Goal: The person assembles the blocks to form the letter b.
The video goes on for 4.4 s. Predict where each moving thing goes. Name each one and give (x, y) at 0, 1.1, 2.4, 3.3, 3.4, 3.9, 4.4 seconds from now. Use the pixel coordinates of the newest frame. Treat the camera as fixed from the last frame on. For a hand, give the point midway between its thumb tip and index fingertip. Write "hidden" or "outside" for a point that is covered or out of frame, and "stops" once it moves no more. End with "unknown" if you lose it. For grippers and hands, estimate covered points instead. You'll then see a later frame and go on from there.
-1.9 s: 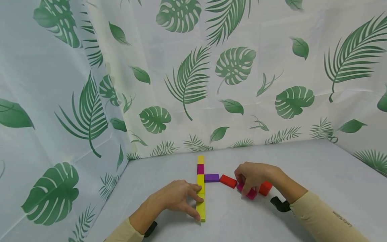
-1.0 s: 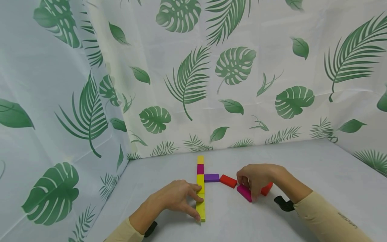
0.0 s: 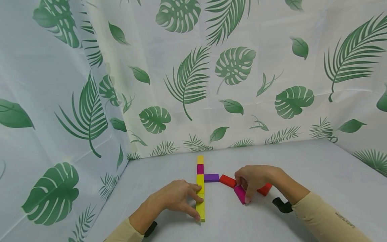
right hand: (248, 194) (245, 194) (243, 189) (240, 171) (241, 170) (247, 167) (249, 167)

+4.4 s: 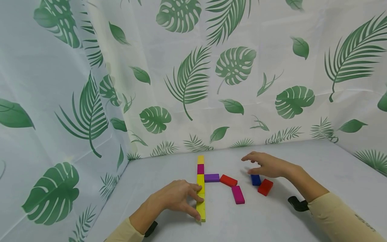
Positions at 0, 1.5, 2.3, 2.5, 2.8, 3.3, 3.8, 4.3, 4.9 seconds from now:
blue block: (256, 179) (252, 178) (249, 177) (248, 174) (246, 172) (244, 172) (240, 172) (236, 175) (232, 180)
right hand: (250, 167) (257, 180) (251, 179) (251, 176) (248, 173) (246, 173) (242, 173) (237, 178) (232, 182)

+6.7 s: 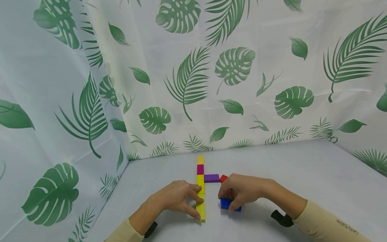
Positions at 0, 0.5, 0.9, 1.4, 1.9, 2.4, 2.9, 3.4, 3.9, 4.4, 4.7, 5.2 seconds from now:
blue block: (230, 205) (230, 211) (232, 213) (233, 213) (233, 213) stops
right hand: (229, 204) (229, 209) (233, 211) (235, 213) (235, 214) (236, 215) (236, 214) (236, 214) (232, 198) (235, 189) (238, 187) (245, 183)

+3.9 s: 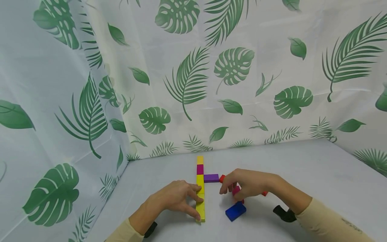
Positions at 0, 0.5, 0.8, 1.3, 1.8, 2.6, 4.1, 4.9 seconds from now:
red block: (265, 194) (265, 194) (265, 194) (265, 194) (265, 194) (265, 194) (260, 185) (253, 177)
right hand: (232, 198) (234, 189) (237, 186) (244, 183) (249, 182) (256, 183) (264, 188) (253, 179)

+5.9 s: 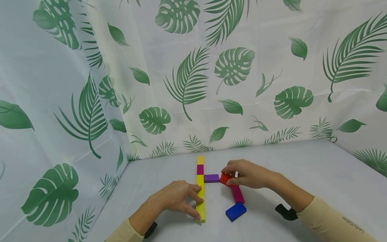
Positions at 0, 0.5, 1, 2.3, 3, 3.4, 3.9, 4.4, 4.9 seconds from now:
red block: (228, 178) (223, 181) (220, 184) (214, 202) (214, 209) (214, 213) stops
right hand: (230, 180) (224, 183) (221, 187) (215, 202) (214, 209) (214, 211) stops

